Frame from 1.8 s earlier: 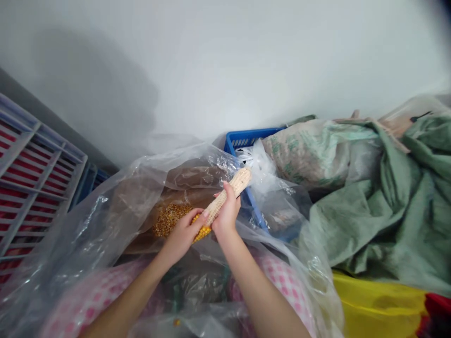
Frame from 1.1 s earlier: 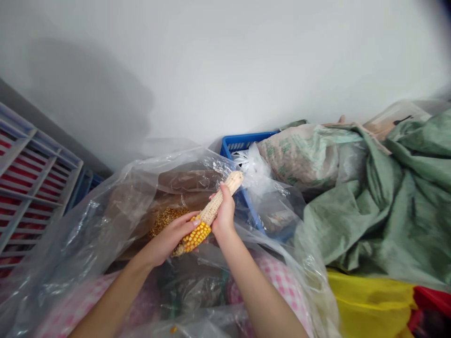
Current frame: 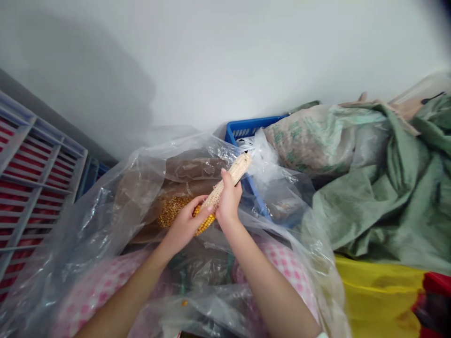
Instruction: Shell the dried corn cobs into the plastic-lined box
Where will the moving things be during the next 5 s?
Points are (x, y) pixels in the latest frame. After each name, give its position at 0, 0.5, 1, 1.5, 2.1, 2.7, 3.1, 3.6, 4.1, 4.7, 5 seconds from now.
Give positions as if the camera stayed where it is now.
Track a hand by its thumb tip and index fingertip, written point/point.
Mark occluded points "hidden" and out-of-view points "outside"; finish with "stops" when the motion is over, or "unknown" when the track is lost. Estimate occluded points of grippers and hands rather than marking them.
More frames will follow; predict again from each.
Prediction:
left hand: (211, 204)/(212, 198) (212, 206)/(212, 197) (204, 196)/(212, 198) (206, 201)/(212, 198) (216, 217)/(215, 198) (213, 220)/(214, 202) (209, 206)/(213, 207) (211, 207)/(215, 200) (206, 201)/(216, 204) (209, 209)/(216, 202) (209, 208)/(217, 203)

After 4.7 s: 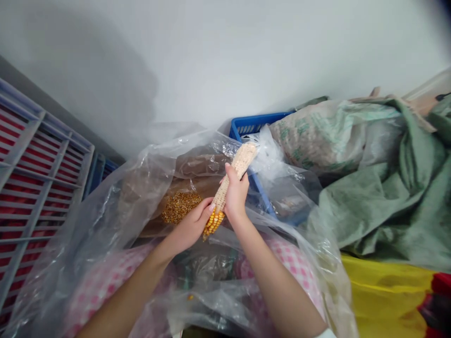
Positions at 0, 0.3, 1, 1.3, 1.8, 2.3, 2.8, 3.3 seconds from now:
left hand: (216, 205)/(222, 198) (216, 204)/(223, 199) (218, 210)/(222, 218) (215, 207)/(219, 216) (210, 200)/(219, 201) (220, 208)/(226, 202) (218, 206)/(219, 201) (220, 206)/(221, 200)
right hand: (229, 165)/(231, 167) (229, 164)/(230, 164) (217, 170)/(221, 170) (218, 169)/(221, 170) (221, 165)/(223, 171) (224, 164)/(225, 167) (220, 166)/(223, 167) (223, 165)/(227, 166)

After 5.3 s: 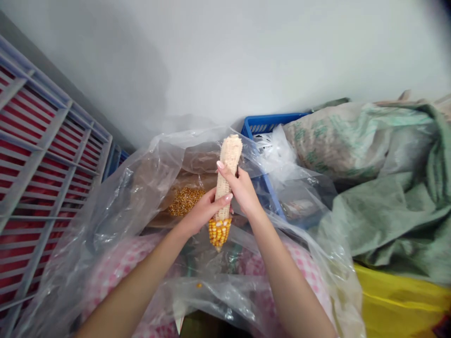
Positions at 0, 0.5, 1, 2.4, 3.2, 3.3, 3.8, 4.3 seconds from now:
dried corn cob: (224, 192) (161, 173) (183, 168) (224, 211) (221, 211) (218, 211) (216, 214) (214, 217)
small green-handled screwdriver: hidden hidden (244, 187) (249, 171) (244, 172) (239, 174) (235, 175) hidden
left hand: (231, 195)/(231, 196) (167, 166)/(173, 169) (136, 157)/(145, 155) (225, 191)/(234, 205) (225, 191)/(233, 201) (224, 188)/(230, 202) (219, 192)/(225, 200) (219, 204)/(216, 204)
right hand: (223, 164)/(221, 171) (205, 180)/(203, 195) (239, 159)/(238, 172) (234, 161)/(235, 175) (229, 163)/(228, 176) (224, 164)/(226, 179) (221, 166)/(224, 181) (212, 172)/(217, 185)

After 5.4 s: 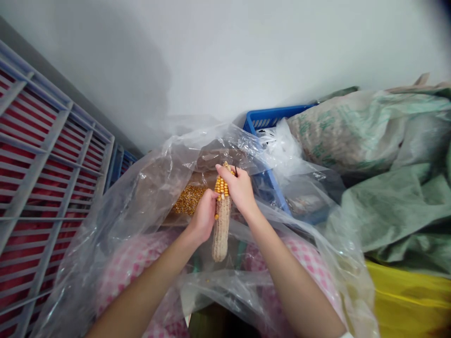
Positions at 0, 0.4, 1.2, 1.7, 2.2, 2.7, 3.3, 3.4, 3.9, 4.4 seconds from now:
right hand: (219, 166)/(225, 180) (220, 164)/(223, 177) (223, 162)/(223, 175) (222, 162)/(222, 175) (221, 162)/(221, 175) (222, 162)/(220, 176) (220, 162)/(219, 175) (218, 164)/(218, 176) (218, 165)/(218, 178) (212, 169)/(213, 181)

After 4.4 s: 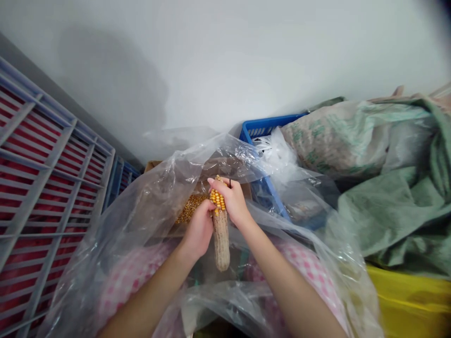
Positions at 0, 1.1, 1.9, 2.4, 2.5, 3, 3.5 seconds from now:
left hand: (217, 204)/(219, 200) (213, 195)/(219, 195) (220, 201)/(223, 199) (218, 206)/(223, 200) (216, 200)/(223, 198) stops
right hand: (212, 179)/(213, 191) (212, 179)/(214, 191) (220, 172)/(217, 187) (222, 173)/(218, 187) (222, 172)/(219, 186) (221, 173)/(217, 187) (219, 174)/(217, 188)

